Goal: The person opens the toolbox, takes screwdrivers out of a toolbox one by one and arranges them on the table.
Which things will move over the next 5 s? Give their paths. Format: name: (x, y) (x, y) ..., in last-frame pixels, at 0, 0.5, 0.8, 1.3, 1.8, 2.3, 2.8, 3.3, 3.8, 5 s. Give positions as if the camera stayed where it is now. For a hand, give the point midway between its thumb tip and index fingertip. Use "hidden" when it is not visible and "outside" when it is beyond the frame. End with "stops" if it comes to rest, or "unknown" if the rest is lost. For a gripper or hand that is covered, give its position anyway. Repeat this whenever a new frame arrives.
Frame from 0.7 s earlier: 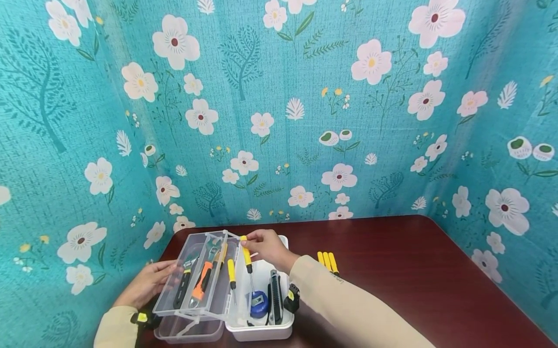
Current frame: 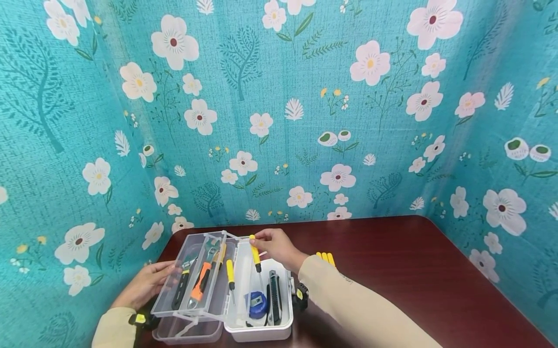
yellow and black screwdriver: (257, 263) (265, 261) (269, 260) (278, 257) (285, 258) (293, 258) (302, 257) (311, 256) (319, 253) (334, 256)
right hand: (256, 241) (264, 239) (267, 238) (276, 236) (284, 237) (294, 237) (303, 236) (312, 235) (320, 232) (336, 236)

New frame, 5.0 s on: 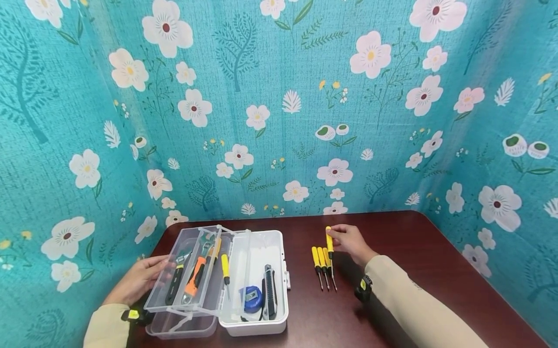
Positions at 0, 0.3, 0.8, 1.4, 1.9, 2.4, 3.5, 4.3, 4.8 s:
yellow and black screwdriver: (330, 251) (334, 253) (336, 254) (336, 258) (336, 261) (337, 264) (337, 264) stops
right hand: (333, 231) (336, 233) (338, 235) (337, 239) (337, 244) (337, 247) stops

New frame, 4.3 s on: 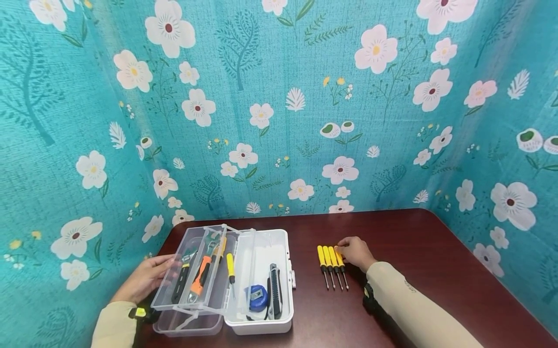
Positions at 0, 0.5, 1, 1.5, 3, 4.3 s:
right hand: (342, 248) (344, 250) (343, 248) (327, 243) (269, 235) (246, 240)

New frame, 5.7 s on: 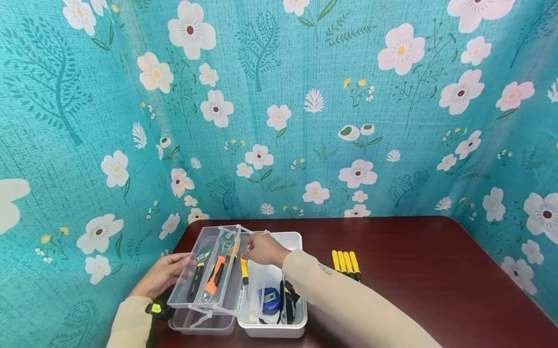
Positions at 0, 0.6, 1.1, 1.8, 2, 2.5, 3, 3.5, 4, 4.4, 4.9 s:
yellow and black screwdriver: (245, 276) (245, 276) (245, 278) (246, 279) (247, 278) (250, 272) (249, 266) (249, 263) (246, 261) (246, 260) (253, 259)
right hand: (248, 251) (247, 258) (247, 264) (247, 269) (246, 266) (244, 251) (243, 245) (243, 244) (243, 239) (245, 237) (250, 236)

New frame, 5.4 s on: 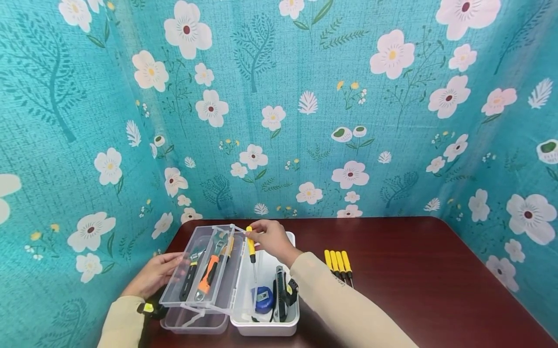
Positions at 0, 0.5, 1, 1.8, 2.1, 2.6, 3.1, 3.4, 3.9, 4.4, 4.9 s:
yellow and black screwdriver: (252, 254) (259, 253) (267, 250) (280, 252) (285, 251) (295, 250) (304, 249) (309, 249) (317, 251) (323, 254) (332, 256)
right hand: (251, 233) (258, 232) (266, 229) (280, 230) (286, 230) (296, 229) (305, 227) (310, 227) (317, 230) (323, 233) (333, 235)

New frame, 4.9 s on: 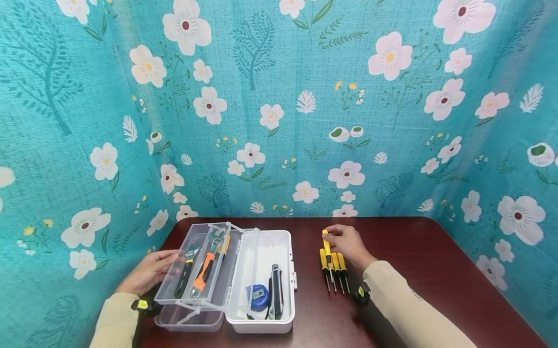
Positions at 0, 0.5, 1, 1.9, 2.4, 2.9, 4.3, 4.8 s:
yellow and black screwdriver: (328, 254) (337, 255) (341, 258) (347, 263) (350, 267) stops
right hand: (329, 234) (338, 235) (342, 238) (348, 243) (351, 247) (351, 249) (351, 253) (351, 254)

